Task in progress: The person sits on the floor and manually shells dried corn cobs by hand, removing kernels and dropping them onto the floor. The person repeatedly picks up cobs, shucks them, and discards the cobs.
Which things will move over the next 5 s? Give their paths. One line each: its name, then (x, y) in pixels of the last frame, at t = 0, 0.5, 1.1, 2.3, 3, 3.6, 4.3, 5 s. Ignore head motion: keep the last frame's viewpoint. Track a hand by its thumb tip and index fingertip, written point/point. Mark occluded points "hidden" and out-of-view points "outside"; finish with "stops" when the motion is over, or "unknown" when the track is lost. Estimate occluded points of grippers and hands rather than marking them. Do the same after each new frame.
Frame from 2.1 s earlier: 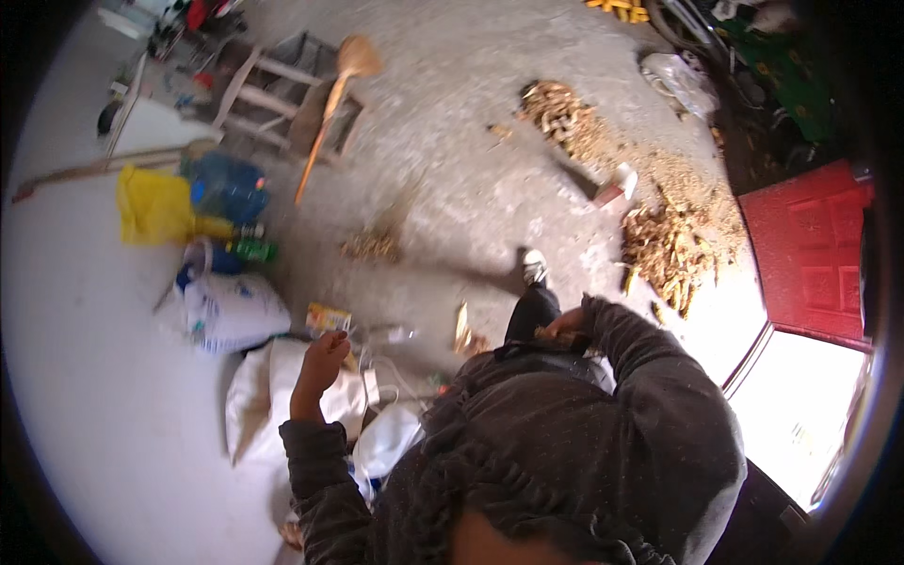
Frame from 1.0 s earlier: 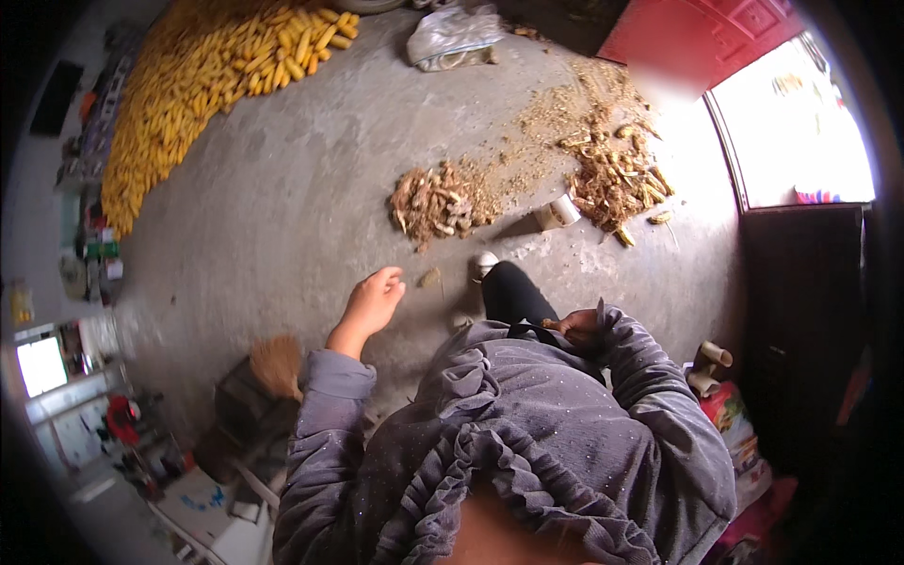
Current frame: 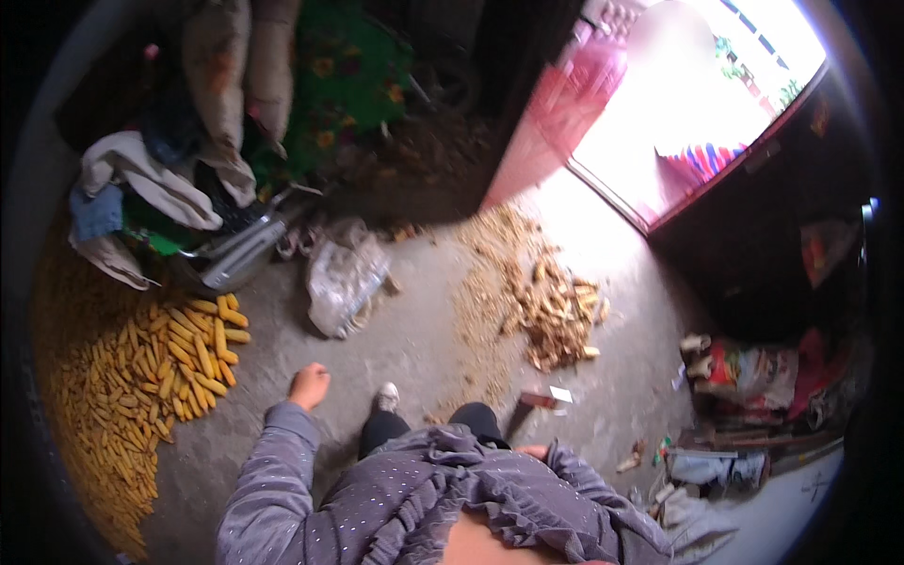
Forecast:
dried corn cob: hidden hidden hidden (463, 357) (480, 344) (472, 358) stops
left hand: (329, 379)/(325, 375) (448, 195)/(470, 176) (463, 21)/outside (461, 344)/(469, 341) (480, 342)/(479, 343) (477, 352)/(475, 360) stops
right hand: (510, 459)/(503, 464) (475, 418)/(474, 425) (438, 410)/(427, 415) (478, 365)/(474, 357) (495, 348)/(488, 340) (486, 362)/(481, 354) stops

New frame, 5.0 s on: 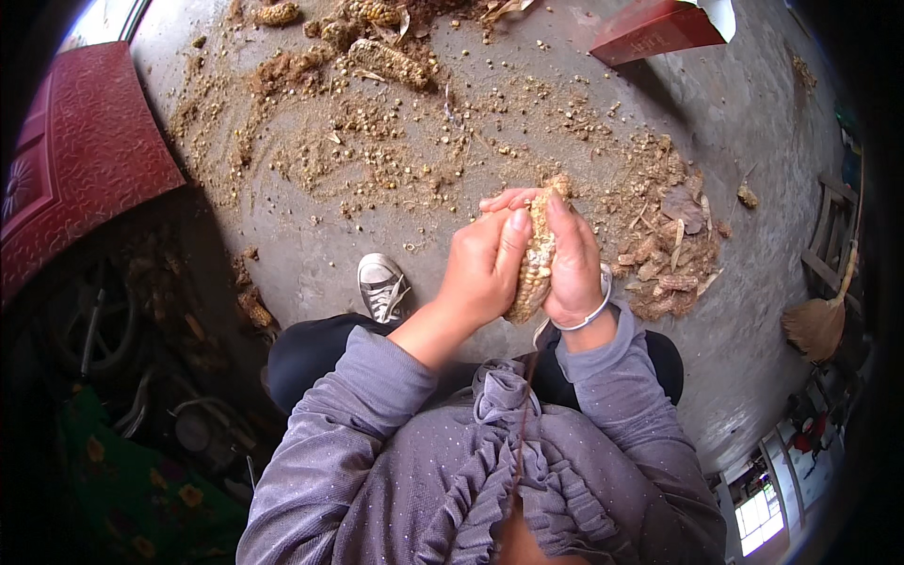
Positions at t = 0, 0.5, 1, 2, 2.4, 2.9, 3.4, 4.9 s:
dried corn cob: (535, 254) (544, 241) (547, 260) (535, 288) (595, 270) (661, 238) (668, 141) (436, 219)
left hand: (535, 229)/(529, 224) (563, 261)/(546, 221) (528, 226)/(543, 220) (490, 194)/(509, 205) (514, 177)/(527, 196) outside (641, 84)/(607, 34) (406, 241)/(404, 219)
right hand: (561, 194)/(510, 203) (572, 194)/(535, 207) (576, 201)/(546, 212) (575, 243)/(531, 250) (634, 232)/(600, 221) (703, 199)/(687, 195) (710, 135)/(708, 126) (435, 254)/(417, 218)

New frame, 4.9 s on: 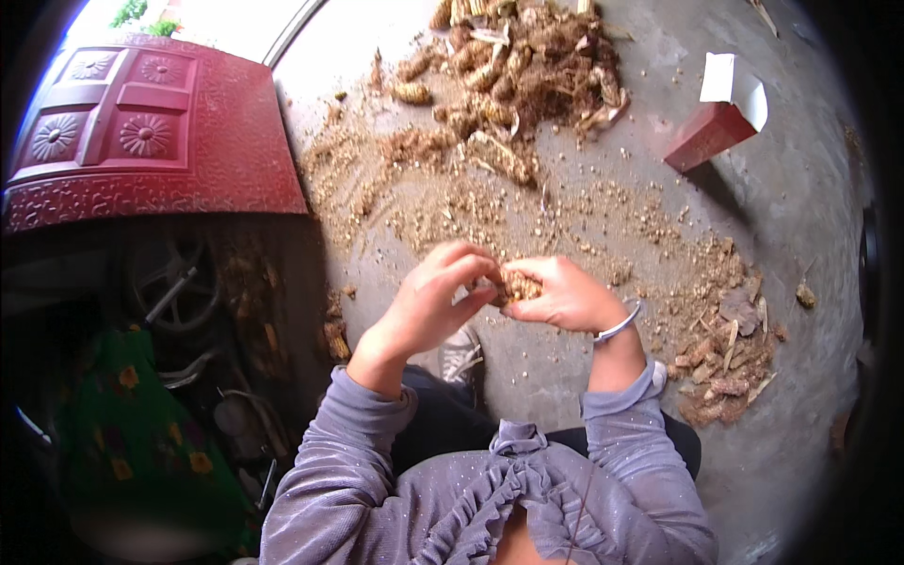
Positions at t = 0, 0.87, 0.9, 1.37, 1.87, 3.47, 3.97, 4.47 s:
dried corn cob: (517, 285) (523, 293) (524, 293) (524, 249) (514, 266) (568, 226) (567, 225) (574, 231)
left hand: (491, 297)/(493, 279) (506, 302)/(505, 292) (507, 302)/(505, 293) (429, 228)/(419, 191) outside unknown
right hand: (511, 312)/(502, 285) (520, 318)/(507, 292) (520, 317)/(507, 291) (529, 275)/(521, 251) (525, 301)/(522, 254) (576, 262)/(570, 219) (574, 259)/(565, 218) (580, 265)/(569, 224)

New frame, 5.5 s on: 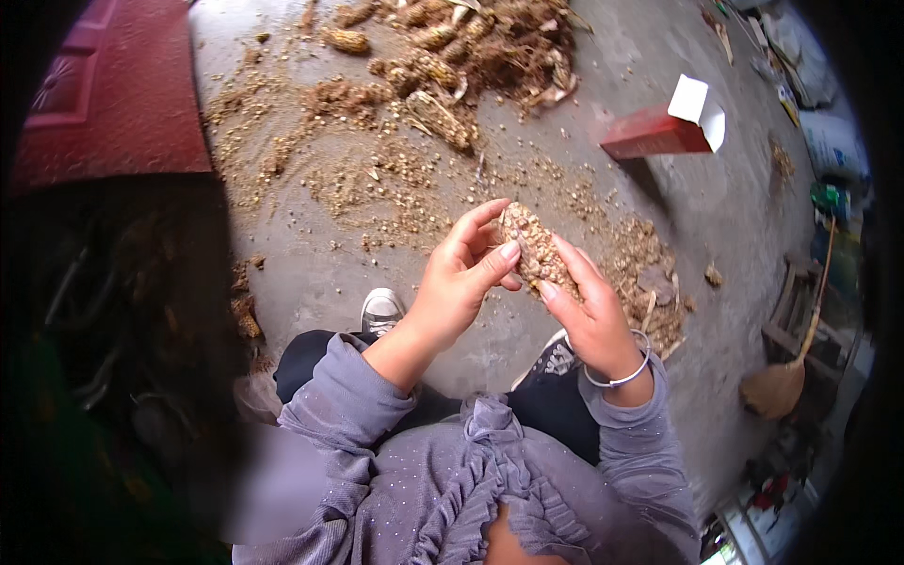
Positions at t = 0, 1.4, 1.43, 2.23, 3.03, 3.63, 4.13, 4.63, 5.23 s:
dried corn cob: (538, 254) (565, 285) (566, 285) (557, 285) (539, 292) (536, 295) (535, 298) (531, 291) (524, 305)
left hand: (514, 248)/(508, 208) (542, 287)/(538, 275) (541, 288)/(537, 276) (530, 288)/(526, 281) (525, 258)/(534, 243) (530, 267)/(530, 251) (529, 271)/(523, 255) (522, 256)/(520, 230) (512, 262)/(518, 247)
right hand: (545, 289)/(553, 235) (566, 282)/(570, 261) (565, 283)/(572, 261) (551, 290)/(569, 264) (561, 275)/(530, 266) (557, 260)/(527, 257) (556, 263)/(530, 263) (559, 262)/(533, 259) (529, 276)/(518, 273)

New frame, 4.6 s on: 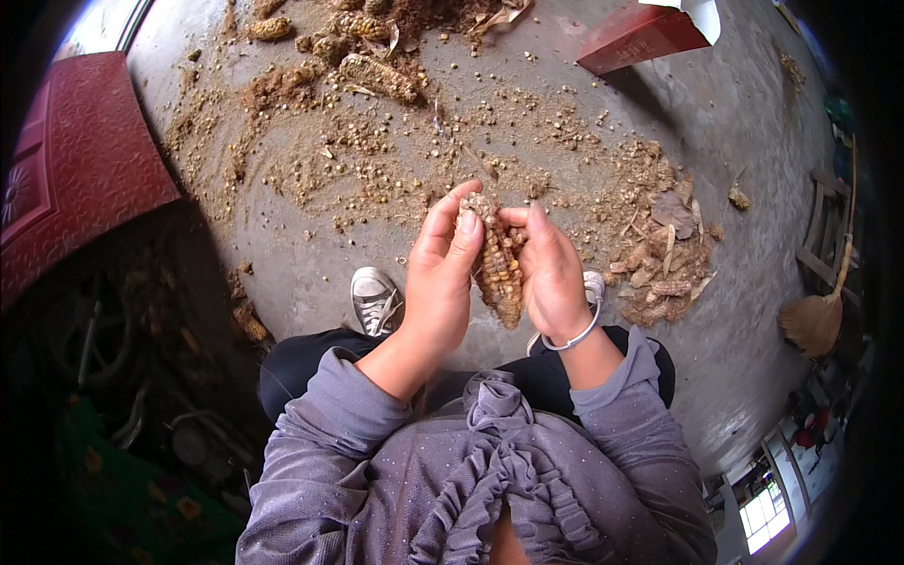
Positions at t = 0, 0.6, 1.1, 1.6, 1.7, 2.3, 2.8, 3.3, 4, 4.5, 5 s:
dried corn cob: (494, 260) (492, 276) (501, 272) (504, 275) (507, 275) (482, 263) (480, 276) (490, 275) (498, 281) (476, 286) (519, 155)
left hand: (471, 219)/(471, 186) (463, 228)/(475, 206) (468, 225)/(482, 204) (483, 235)/(491, 209) (483, 232)/(488, 204) (417, 199)/(440, 185) (434, 216)/(448, 205) (424, 211)/(448, 196) (485, 241)/(473, 206) (416, 211)/(438, 199) (410, 118)/(437, 108)
right hand: (522, 218)/(494, 218) (492, 240)/(483, 236) (513, 219)/(488, 218) (514, 221)/(495, 227) (518, 217)/(496, 224) (498, 225)/(483, 230) (486, 236)/(479, 245) (513, 220)/(485, 223) (527, 215)/(494, 215) (780, 78)/(749, 44) (656, 237)/(636, 173)

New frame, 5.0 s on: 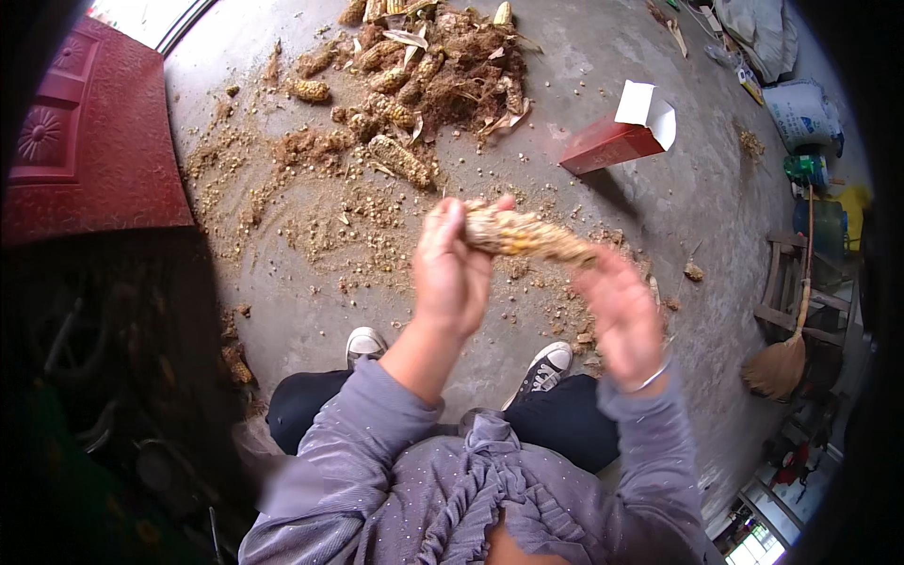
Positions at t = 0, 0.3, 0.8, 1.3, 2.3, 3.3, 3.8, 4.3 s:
dried corn cob: (523, 236) (610, 272) (590, 273) (601, 284) (608, 285) (596, 286) stops
left hand: (451, 203)/(468, 198) (562, 281)/(554, 258) (556, 289)/(557, 274) (566, 311)/(564, 300) (535, 282)/(534, 279) (509, 262)/(515, 250) (565, 305)/(558, 299) (565, 309)/(560, 307)
right hand: (613, 288)/(600, 248) (634, 269)/(597, 245) (616, 263)/(588, 259) (622, 264)/(601, 262) (637, 267)/(602, 257) (625, 265)/(589, 257) (623, 270)/(585, 254) (622, 278)/(586, 263)

